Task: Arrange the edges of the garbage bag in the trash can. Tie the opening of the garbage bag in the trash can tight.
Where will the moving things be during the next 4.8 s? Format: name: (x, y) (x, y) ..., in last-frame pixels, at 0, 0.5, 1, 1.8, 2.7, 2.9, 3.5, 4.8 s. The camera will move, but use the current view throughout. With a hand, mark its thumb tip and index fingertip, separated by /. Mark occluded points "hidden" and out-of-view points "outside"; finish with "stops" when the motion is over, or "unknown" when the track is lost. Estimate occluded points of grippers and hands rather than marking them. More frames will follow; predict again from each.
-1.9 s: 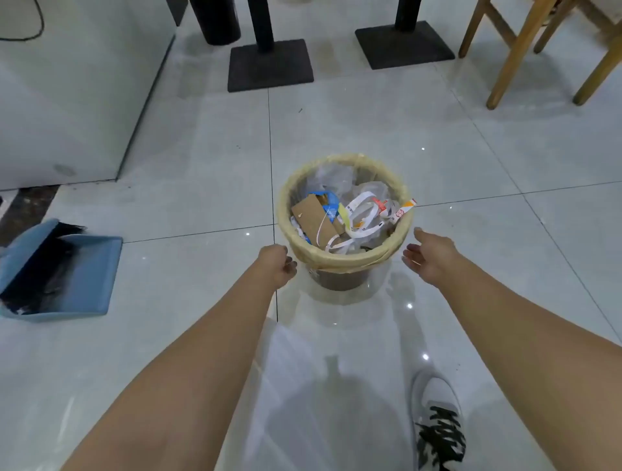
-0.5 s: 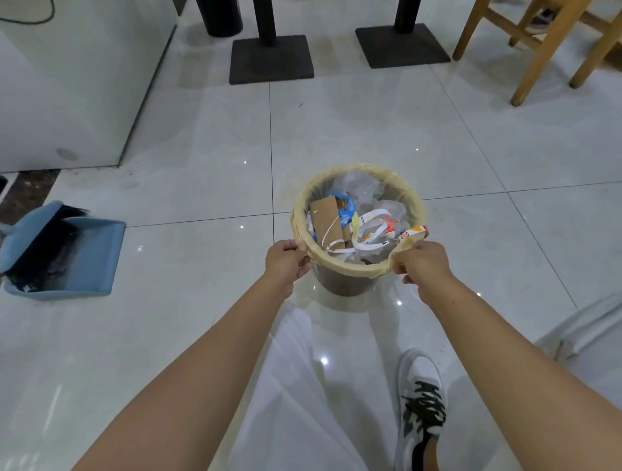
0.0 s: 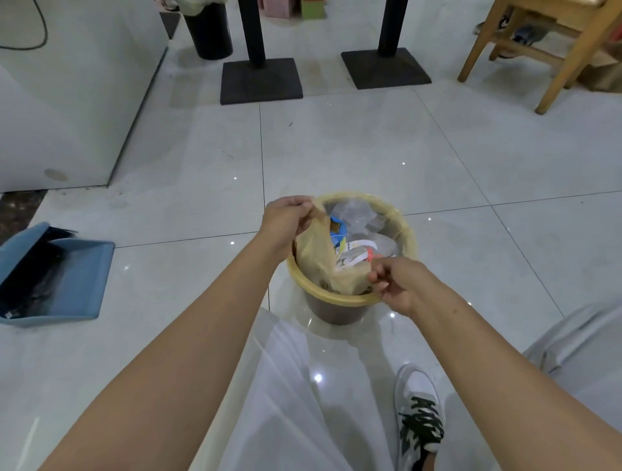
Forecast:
yellow drawstring garbage bag: (350, 245) (345, 249) (348, 254) (348, 241) (340, 237) (340, 235) (340, 239) (338, 252)
white and orange paper strip: (385, 217) (385, 217) (385, 217) (385, 217) (355, 288) (348, 276) (357, 232) hidden
left hand: (308, 207)/(312, 203) (290, 274)/(289, 268) (281, 261)/(283, 255) (264, 201)/(272, 204) (331, 276)/(337, 263) (331, 278)/(330, 273) (333, 287)/(329, 285) (329, 207)/(333, 219)
right hand: (376, 274)/(376, 269) (407, 260)/(399, 268) (420, 244)/(421, 239) (425, 215)/(428, 216) (346, 313)/(357, 320) (361, 279)/(363, 292) (371, 199)/(366, 201) (370, 151)/(362, 159)

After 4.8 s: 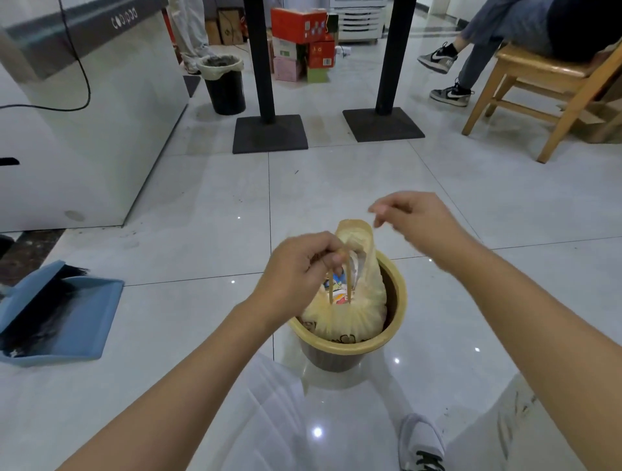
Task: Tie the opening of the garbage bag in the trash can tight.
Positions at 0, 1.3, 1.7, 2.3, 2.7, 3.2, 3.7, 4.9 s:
left hand: (339, 255)/(342, 266) (344, 237)/(328, 217) (356, 262)/(352, 235) (349, 223)/(348, 226) (348, 221)/(347, 220) (344, 229)/(356, 230) (341, 246)/(345, 253) (357, 260)/(345, 279)
right hand: (374, 207)/(368, 213) (381, 233)/(383, 241) (393, 226)/(392, 238) (363, 226)/(356, 220) (358, 211)/(355, 217) (354, 176)/(349, 192) (351, 150)/(345, 168) (318, 174)/(338, 197)

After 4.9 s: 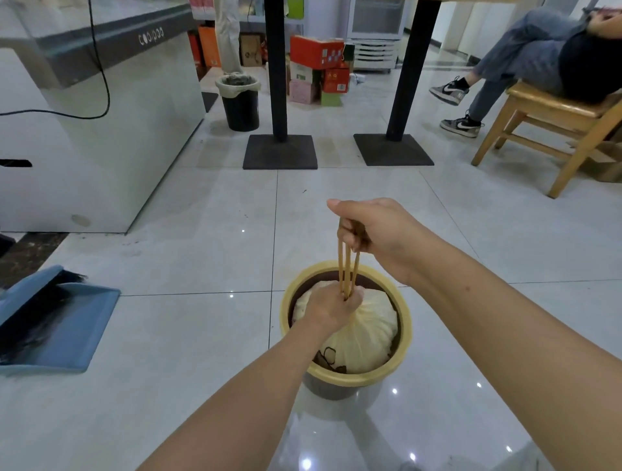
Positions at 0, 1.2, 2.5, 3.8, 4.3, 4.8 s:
yellow drawstring garbage bag: (354, 330) (358, 348) (351, 352) (348, 353) (349, 347) (349, 347)
left hand: (363, 289)/(349, 309) (333, 259)/(346, 275) (344, 302)/(364, 301) (317, 256)/(325, 268) (276, 282)/(278, 296) (274, 277)/(276, 295)
right hand: (329, 200)/(348, 225) (398, 202)/(386, 220) (368, 262)/(367, 275) (369, 230)/(373, 253) (413, 270)/(426, 282) (413, 280)/(409, 273)

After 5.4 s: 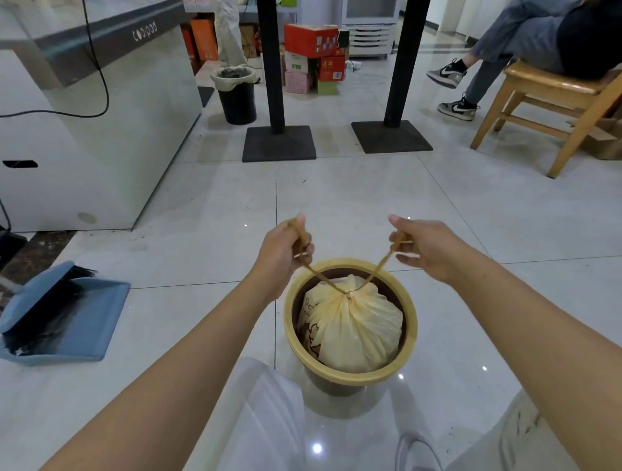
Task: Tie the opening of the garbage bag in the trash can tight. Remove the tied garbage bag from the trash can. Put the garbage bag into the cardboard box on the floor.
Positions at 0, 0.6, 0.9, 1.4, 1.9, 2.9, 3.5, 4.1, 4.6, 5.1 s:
yellow drawstring garbage bag: (350, 325) (351, 324) (348, 324) (354, 321) (369, 298) (394, 175) (271, 4) hidden hidden hidden
left hand: (304, 220)/(304, 236) (369, 195)/(368, 209) (363, 202)/(358, 213) (342, 239)/(352, 226) (389, 207)/(389, 189) (366, 60)/(380, 57) outside unknown
right hand: (388, 220)/(390, 235) (366, 187)/(361, 203) (341, 234)/(340, 239) (346, 184)/(356, 204) (380, 51)/(402, 68) (359, 68)/(372, 58) outside unknown

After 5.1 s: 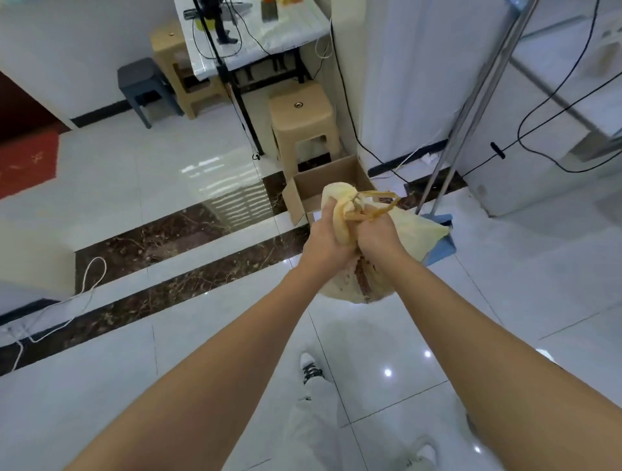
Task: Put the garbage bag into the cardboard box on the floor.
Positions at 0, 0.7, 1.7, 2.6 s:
yellow drawstring garbage bag: (374, 251) (329, 164) (328, 139) (329, 159)
left hand: (370, 237)/(344, 198) (308, 148)/(311, 152) (302, 127)/(301, 129) (312, 177)/(310, 175)
right hand: (351, 207)/(344, 206) (312, 134)/(310, 137) (357, 135)/(355, 146) (345, 148)/(342, 152)

